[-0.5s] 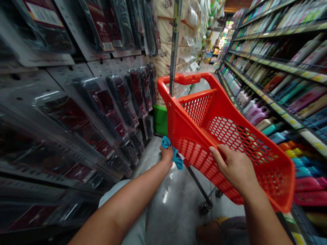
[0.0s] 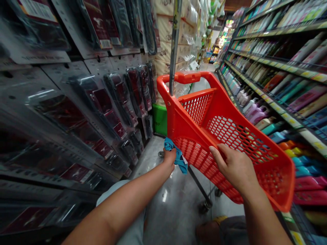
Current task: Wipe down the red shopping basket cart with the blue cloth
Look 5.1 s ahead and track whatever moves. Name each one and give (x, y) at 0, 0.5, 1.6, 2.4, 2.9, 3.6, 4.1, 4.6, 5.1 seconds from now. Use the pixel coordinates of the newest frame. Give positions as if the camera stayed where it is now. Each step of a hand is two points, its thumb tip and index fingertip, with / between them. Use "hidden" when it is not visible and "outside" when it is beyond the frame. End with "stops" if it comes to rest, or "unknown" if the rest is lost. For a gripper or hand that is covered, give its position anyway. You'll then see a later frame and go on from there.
red shopping basket cart: (219, 138) (217, 137) (219, 131) (215, 130) (220, 137) (219, 139) (217, 136) (215, 131) (213, 130)
blue cloth: (175, 154) hidden (200, 152) (179, 131) (192, 142) (182, 153) (196, 159) (195, 159) (200, 177)
right hand: (210, 148)/(218, 156) (209, 149)/(218, 156) (212, 144)/(215, 153) (213, 151)/(205, 144) (215, 163)/(207, 148) (204, 161)/(204, 143) (206, 154)/(203, 140) (204, 147)/(198, 139) (204, 147)/(198, 142)

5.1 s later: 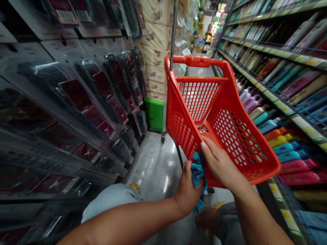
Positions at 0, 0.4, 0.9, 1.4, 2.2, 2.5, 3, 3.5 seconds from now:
red shopping basket cart: (211, 124) (213, 126) (222, 130) (223, 121) (235, 118) (239, 121) (236, 123) (236, 124)
blue cloth: (198, 174) (195, 171) (184, 156) (189, 159) (187, 145) (184, 146) (179, 144) (179, 144)
left hand: (198, 178)/(197, 165) (195, 169)/(194, 160) (188, 154)/(186, 149) (189, 155)/(188, 147) (191, 147)/(186, 139) (187, 147)/(183, 142) (182, 144)/(178, 137) (180, 145)/(177, 137)
right hand: (201, 143)/(194, 137) (208, 170)/(212, 181) (195, 164)/(195, 163) (210, 153)/(208, 154) (212, 150)/(210, 145) (204, 150)/(200, 139) (207, 149)/(211, 158) (202, 141)/(202, 142)

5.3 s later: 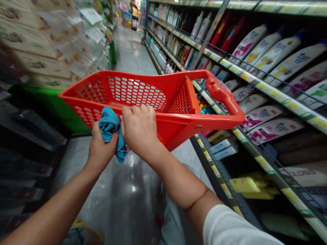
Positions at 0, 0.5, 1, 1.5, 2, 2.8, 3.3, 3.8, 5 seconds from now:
red shopping basket cart: (151, 105) (156, 106) (156, 106) (163, 120) (145, 129) (137, 125) (140, 121) (143, 121) (141, 120)
blue cloth: hidden (95, 127) (264, 126) (274, 131) (275, 124) (171, 139) (170, 135) (173, 145) (158, 153)
right hand: (121, 115)/(126, 116) (92, 136)/(100, 103) (259, 138)/(288, 94) (289, 136)/(292, 116) (279, 130)/(294, 115) (173, 143)/(182, 132) (175, 133)/(180, 126) (174, 143)/(178, 137) (162, 152)/(165, 147)

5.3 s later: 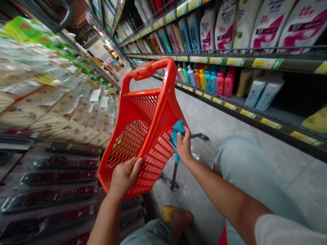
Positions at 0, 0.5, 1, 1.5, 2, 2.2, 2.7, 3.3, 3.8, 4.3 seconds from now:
red shopping basket cart: (146, 136) (147, 137) (144, 132) (146, 127) (150, 132) (147, 143) (124, 187) (125, 182) (80, 218) (55, 243)
blue cloth: (177, 136) (186, 115) (185, 123) (184, 132) (191, 164) (218, 151) outside (196, 157) (179, 184) (158, 161)
left hand: (141, 162)/(138, 171) (142, 161)/(138, 170) (142, 152)/(139, 140) (156, 119)/(157, 116) (134, 149)/(143, 150) (134, 167)/(141, 155) outside/(109, 244) outside/(75, 223) (107, 232)/(114, 213) outside
right hand: (181, 135)/(184, 129) (185, 104)/(184, 103) unknown

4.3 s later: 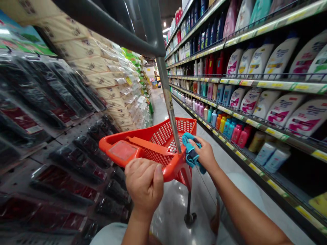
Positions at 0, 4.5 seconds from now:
blue cloth: (192, 150) (183, 169)
right hand: (189, 141)/(187, 139) (183, 164)/(184, 159)

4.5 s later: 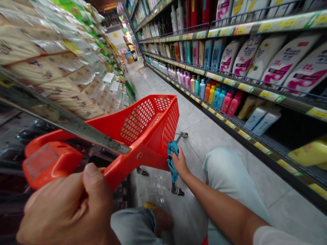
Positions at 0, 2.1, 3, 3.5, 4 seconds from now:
blue cloth: (173, 158) (183, 121) (181, 154) (177, 136) (173, 114)
right hand: (172, 152)/(173, 146) (182, 115)/(184, 113) (187, 153)/(181, 151) unknown

